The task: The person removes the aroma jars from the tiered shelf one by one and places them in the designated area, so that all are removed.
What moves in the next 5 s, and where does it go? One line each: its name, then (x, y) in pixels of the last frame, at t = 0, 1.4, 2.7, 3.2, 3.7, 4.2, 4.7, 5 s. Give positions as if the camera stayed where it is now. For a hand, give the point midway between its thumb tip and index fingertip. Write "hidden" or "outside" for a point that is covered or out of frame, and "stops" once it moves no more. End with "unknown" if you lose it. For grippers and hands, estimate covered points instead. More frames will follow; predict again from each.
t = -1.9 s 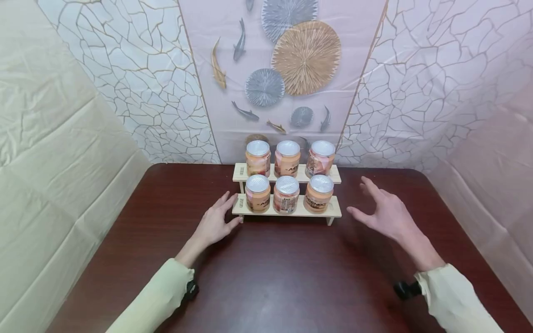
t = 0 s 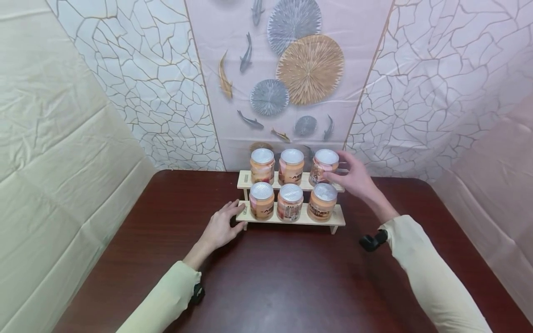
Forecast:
pink-orange aroma jar with white lid: (325, 166) (327, 165) (366, 166) (378, 176) (379, 186) (371, 195) (366, 200) (365, 203)
right hand: (332, 163) (333, 160) (375, 160) (387, 170) (389, 181) (382, 189) (377, 195) (376, 197)

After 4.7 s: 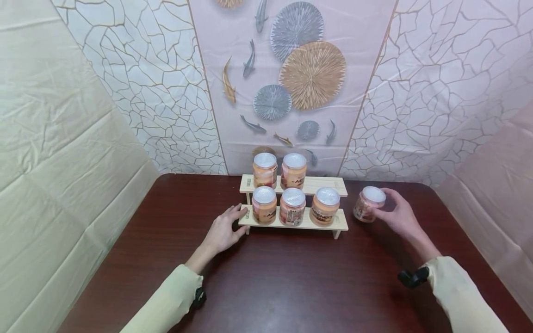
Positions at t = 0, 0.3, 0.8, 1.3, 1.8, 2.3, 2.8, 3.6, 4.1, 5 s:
right hand: (379, 199) (378, 201) (377, 203) (375, 204) (377, 199) (354, 175) (328, 167) (307, 169) (303, 168) (300, 167)

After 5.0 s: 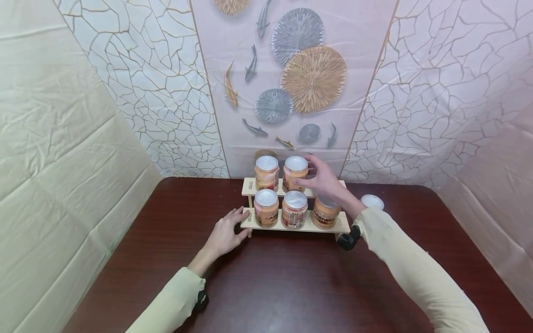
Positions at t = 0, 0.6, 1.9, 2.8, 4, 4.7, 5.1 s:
orange aroma jar with white lid: (296, 174) (299, 172) (341, 161) (369, 165) (401, 178) (406, 186) (405, 194)
right hand: (302, 169) (305, 167) (347, 156) (375, 159) (408, 171) (415, 180) (415, 187)

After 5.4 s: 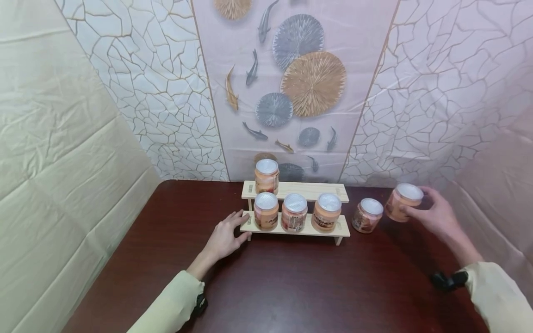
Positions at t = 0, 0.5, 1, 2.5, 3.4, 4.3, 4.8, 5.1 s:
orange aroma jar with white lid: (404, 203) (401, 209) (396, 214) stops
right hand: (412, 196) (408, 204) (404, 208) (400, 213) (362, 181) (294, 173) (281, 172) (278, 172)

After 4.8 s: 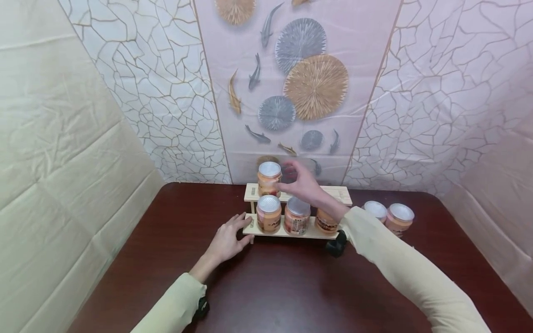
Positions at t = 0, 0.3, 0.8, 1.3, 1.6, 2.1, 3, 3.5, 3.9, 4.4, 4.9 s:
orange aroma jar with white lid: (269, 179) (269, 179) (269, 180) (269, 179) (269, 179) (272, 177) (292, 169) (316, 166) (339, 163) (370, 162) (392, 166)
right hand: (283, 174) (280, 175) (276, 174) (277, 174) (277, 174) (278, 172) (299, 163) (324, 159) (347, 157) (377, 156) (399, 160)

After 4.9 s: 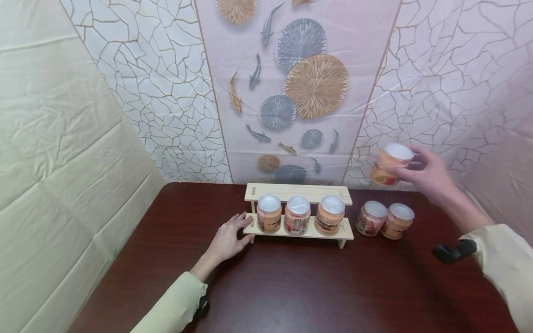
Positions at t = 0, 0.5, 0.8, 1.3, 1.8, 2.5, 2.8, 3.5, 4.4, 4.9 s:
orange aroma jar with white lid: (391, 165) (410, 172) (416, 177) (427, 186) (434, 194) (436, 203) (434, 208) (428, 218) (423, 224) (423, 225)
right hand: (398, 159) (415, 166) (425, 171) (435, 180) (445, 188) (448, 197) (445, 202) (438, 213) (434, 218) (433, 219)

